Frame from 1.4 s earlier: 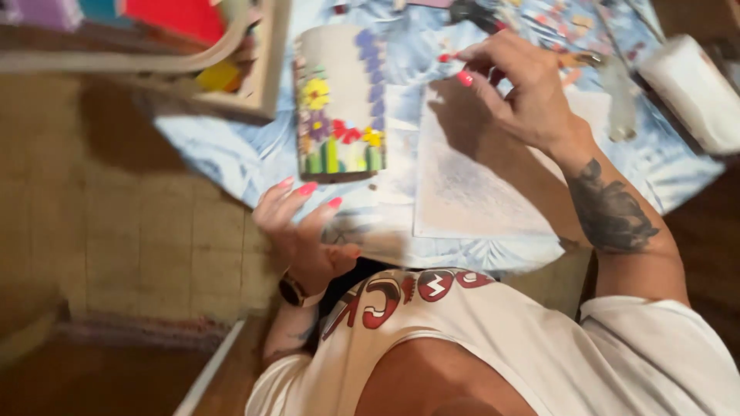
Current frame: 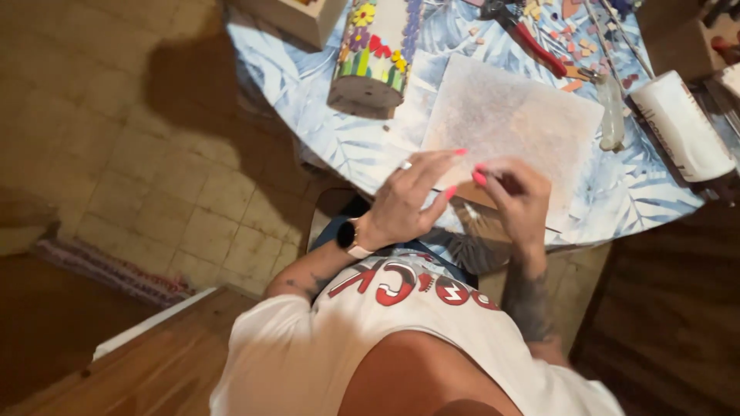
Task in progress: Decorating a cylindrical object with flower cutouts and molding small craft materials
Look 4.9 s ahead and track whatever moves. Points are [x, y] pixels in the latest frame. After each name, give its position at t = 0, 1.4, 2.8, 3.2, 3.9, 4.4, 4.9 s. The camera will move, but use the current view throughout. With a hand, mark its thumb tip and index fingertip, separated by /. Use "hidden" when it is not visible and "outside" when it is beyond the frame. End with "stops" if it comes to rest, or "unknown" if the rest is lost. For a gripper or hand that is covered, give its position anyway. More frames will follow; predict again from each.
small red mosaic piece: [479, 170] [467, 202] hidden hidden hidden [494, 171] hidden
left hand: [456, 191]/[462, 159] [467, 209]/[477, 195] [473, 253]/[491, 198] [474, 253]/[496, 195] [478, 252]/[495, 194] [487, 189]/[500, 160] [480, 212]/[487, 182]
right hand: [472, 176]/[479, 172] [478, 195]/[467, 203] [523, 202]/[523, 196] [515, 188]/[524, 187] [554, 226]/[561, 216] [498, 171]/[490, 181] [493, 189]/[502, 191]

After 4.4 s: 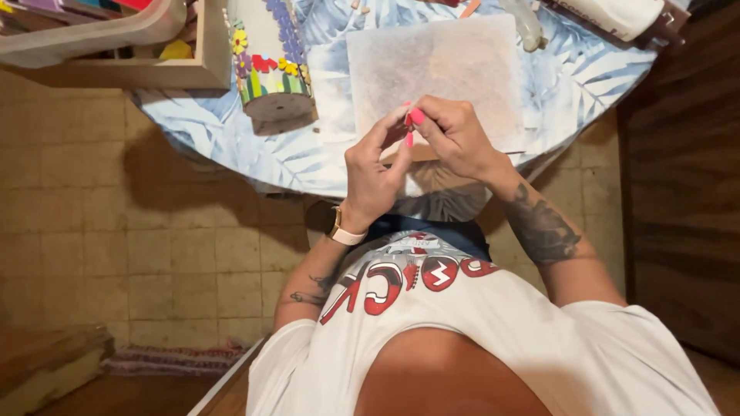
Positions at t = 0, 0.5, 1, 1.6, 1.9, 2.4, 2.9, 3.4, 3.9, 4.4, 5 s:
small red mosaic piece: [409, 120] hidden hidden [452, 145] [448, 148] [439, 147] [436, 151] hidden hidden hidden [442, 154]
left hand: [410, 139]/[406, 107] [425, 163]/[418, 133] [428, 194]/[422, 144] [432, 161]/[440, 129] [436, 158]/[449, 131] [435, 156]/[436, 139] [434, 162]/[435, 143] [460, 203]/[449, 155] [456, 206]/[447, 152] [458, 208]/[447, 155] [426, 159]/[433, 132]
right hand: [414, 118]/[416, 131] [431, 136]/[441, 134] [374, 83]/[381, 76] [457, 143]/[454, 157] [453, 143]/[452, 161] [450, 138]/[446, 164] [442, 143]/[444, 165] [443, 142]/[461, 130] [489, 144]/[496, 138] [539, 149]/[515, 136] [446, 154]/[447, 162]

